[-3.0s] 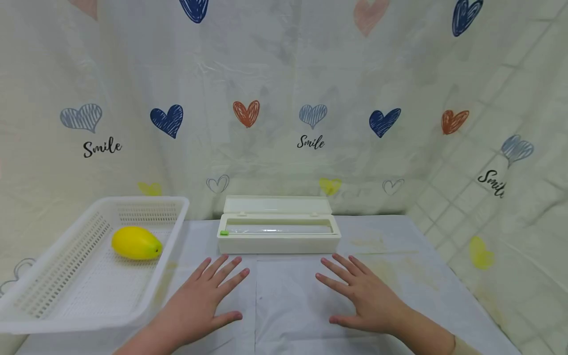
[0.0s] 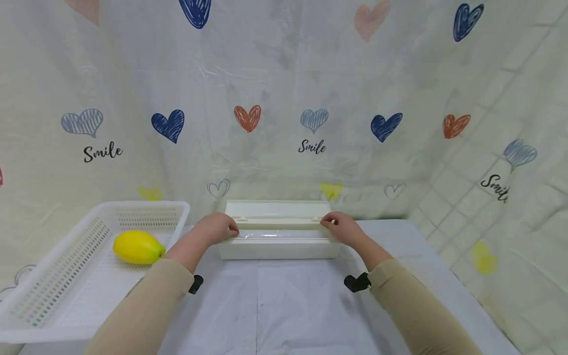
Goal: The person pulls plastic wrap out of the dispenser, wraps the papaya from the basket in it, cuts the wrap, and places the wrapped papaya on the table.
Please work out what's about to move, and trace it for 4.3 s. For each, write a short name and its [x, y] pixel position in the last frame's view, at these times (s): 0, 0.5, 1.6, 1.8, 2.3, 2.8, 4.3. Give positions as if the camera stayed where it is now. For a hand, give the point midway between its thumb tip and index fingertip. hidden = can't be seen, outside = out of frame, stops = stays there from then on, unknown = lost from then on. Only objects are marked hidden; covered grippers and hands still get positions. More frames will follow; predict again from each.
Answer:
clear plastic wrap sheet: [280, 234] [281, 234] [282, 232] [282, 232] [282, 229] [284, 223] [286, 214]
left hand: [244, 237] [243, 237] [244, 231] [243, 228] [244, 220] [245, 214] [242, 192]
right hand: [329, 224] [329, 221] [333, 217] [335, 216] [338, 216] [341, 211] [349, 190]

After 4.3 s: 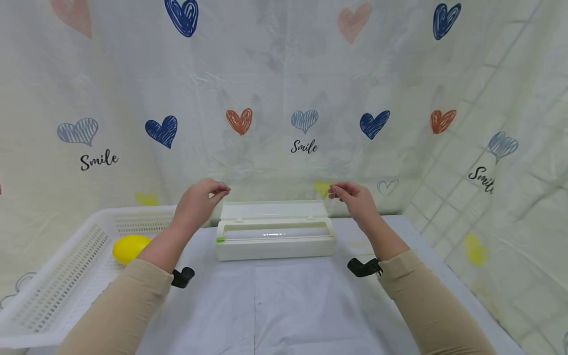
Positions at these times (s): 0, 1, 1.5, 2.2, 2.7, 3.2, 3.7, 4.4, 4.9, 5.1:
clear plastic wrap sheet: [277, 212] [278, 205] [278, 199] [278, 196] [281, 206] [282, 235] [284, 283] [279, 297] stops
left hand: [235, 193] [231, 177] [228, 168] [226, 161] [223, 183] [220, 244] [220, 328] outside outside outside
right hand: [339, 188] [345, 172] [348, 163] [356, 156] [365, 174] [377, 225] [375, 298] [354, 354] [342, 347] [344, 350]

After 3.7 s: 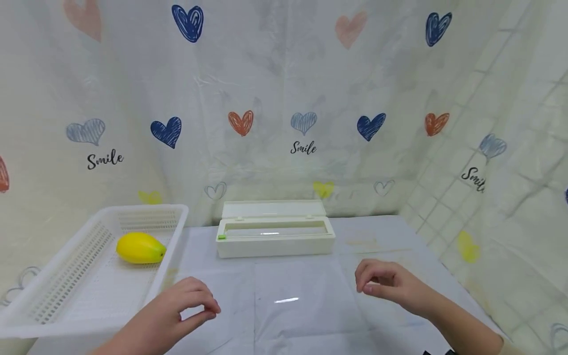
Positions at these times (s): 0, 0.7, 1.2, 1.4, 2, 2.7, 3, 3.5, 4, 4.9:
clear plastic wrap sheet: [284, 276] [279, 292] [280, 291] [281, 292] [278, 291] [280, 292] stops
left hand: [223, 316] [232, 354] outside outside outside outside outside [227, 354] unknown
right hand: [370, 289] [351, 345] [339, 339] [341, 342] [342, 342] [348, 335] [352, 349] [350, 332] [348, 320] [336, 246]

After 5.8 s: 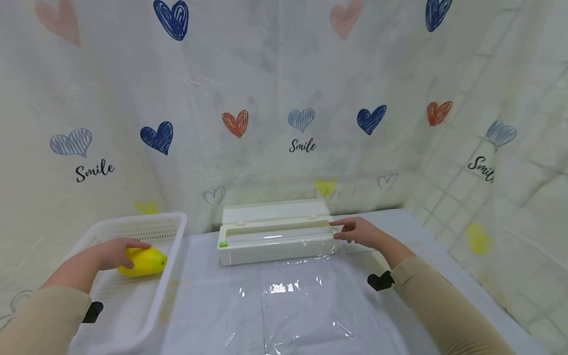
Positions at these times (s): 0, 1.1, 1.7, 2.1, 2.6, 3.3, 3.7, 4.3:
yellow papaya: [143, 261] [143, 258] [140, 236] [180, 233] [249, 252] [288, 279] [287, 282] [288, 285]
left hand: [147, 258] [154, 253] [151, 233] [192, 232] [259, 252] [296, 280] stops

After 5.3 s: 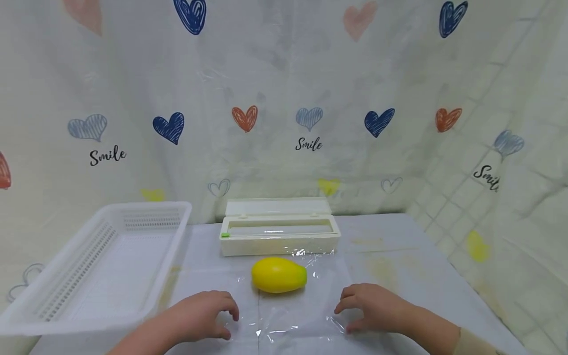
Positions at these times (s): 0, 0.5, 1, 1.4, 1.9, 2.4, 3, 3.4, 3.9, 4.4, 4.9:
clear plastic wrap sheet: [286, 303] [286, 303] [285, 301] [286, 292] [284, 277] [283, 272] [284, 267] stops
left hand: [240, 332] [230, 346] [231, 336] [235, 315] [240, 288] [241, 262] [246, 255] [249, 264] [247, 259] [243, 254] [242, 257]
right hand: [349, 325] [352, 340] [351, 332] [353, 306] [347, 282] [342, 262] [337, 250] [335, 263] [333, 263] [333, 260] [337, 253]

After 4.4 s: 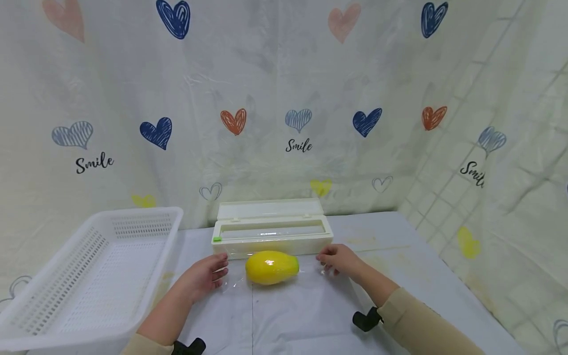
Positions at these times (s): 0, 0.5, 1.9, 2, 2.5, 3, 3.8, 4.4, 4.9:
yellow papaya: [272, 267] [272, 267] [271, 279] [272, 278] [271, 277] [271, 275] [273, 269] stops
left hand: [235, 258] [234, 261] [252, 267] [252, 266] [256, 265] [272, 277] [276, 274] stops
right hand: [325, 260] [329, 253] [291, 282] [292, 281] [289, 278] [290, 272] [290, 265] [287, 272] [289, 268]

